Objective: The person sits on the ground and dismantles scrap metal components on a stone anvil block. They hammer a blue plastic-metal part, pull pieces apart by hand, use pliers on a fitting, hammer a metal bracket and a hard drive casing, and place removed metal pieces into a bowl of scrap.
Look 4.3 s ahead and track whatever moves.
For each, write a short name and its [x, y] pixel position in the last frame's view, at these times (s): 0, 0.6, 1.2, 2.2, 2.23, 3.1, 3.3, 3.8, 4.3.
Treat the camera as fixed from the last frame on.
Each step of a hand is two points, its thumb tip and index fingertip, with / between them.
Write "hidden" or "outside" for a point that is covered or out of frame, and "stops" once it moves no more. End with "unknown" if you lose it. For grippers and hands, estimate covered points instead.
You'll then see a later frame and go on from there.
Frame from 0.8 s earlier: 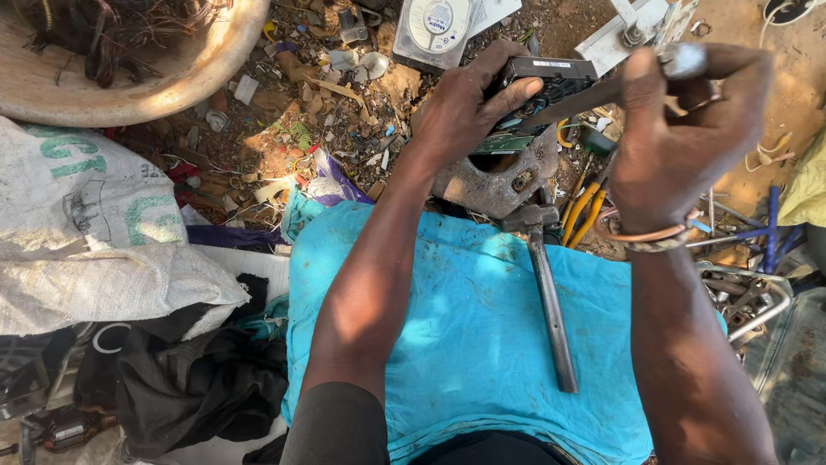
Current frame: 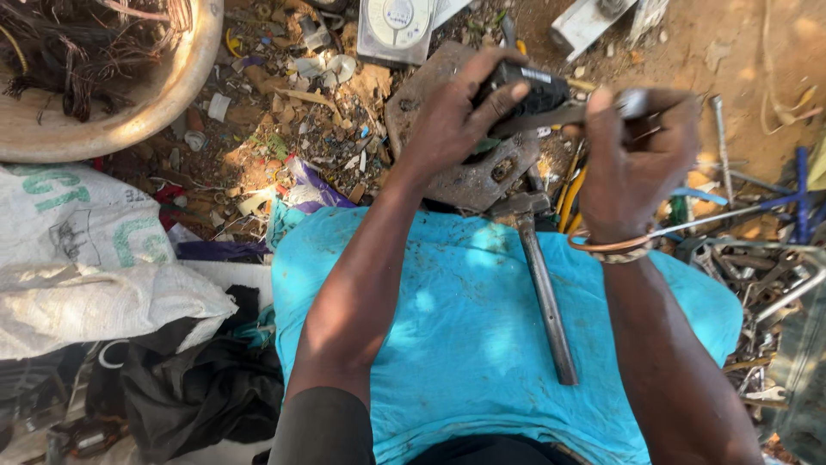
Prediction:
black hard drive with green circuit board: [519, 99] [514, 94] [513, 94] [492, 145] [492, 144] [511, 139] [507, 144] [513, 143] [491, 116]
flat steel chisel: [565, 115] [546, 106] [550, 101] [535, 142] [535, 142] [544, 155] [541, 154] [538, 161] [529, 120]
metal-handled hammer: [541, 282] [541, 282] [541, 282] [541, 282] [541, 282] outside [655, 282] [625, 290] [565, 286]
left hand: [525, 92]/[523, 63] [516, 88]/[517, 62] [512, 89]/[518, 62] [531, 172]/[525, 112] [532, 174]/[526, 105] [526, 178]/[518, 116] [526, 184]/[524, 120] [527, 184]/[524, 119] [511, 135]/[493, 85]
right hand: [607, 89]/[630, 100] [567, 86]/[601, 105] [537, 97]/[586, 106] [560, 188]/[592, 165] [546, 206]/[577, 191] [693, 300]/[722, 282] [628, 299]/[678, 230] [603, 298]/[642, 225] [549, 269]/[568, 234]

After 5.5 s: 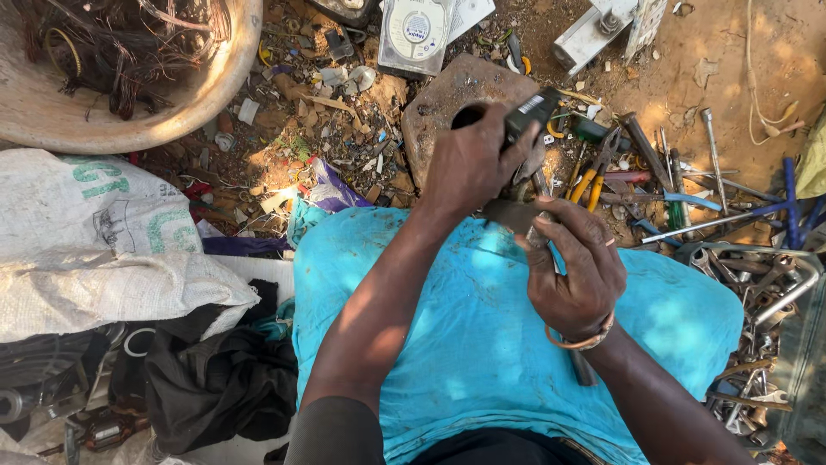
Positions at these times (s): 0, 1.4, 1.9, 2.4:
black hard drive with green circuit board: [527, 121] [518, 88] [510, 91] [506, 103]
flat steel chisel: [519, 217] [540, 101] [534, 104] [531, 93]
left hand: [537, 134]/[512, 117] [533, 91]/[521, 63] [524, 88]/[521, 59] [532, 128]/[532, 65]
right hand: [518, 231]/[538, 221] [559, 79]/[583, 56] [535, 85]/[568, 58] [565, 119]/[592, 91]

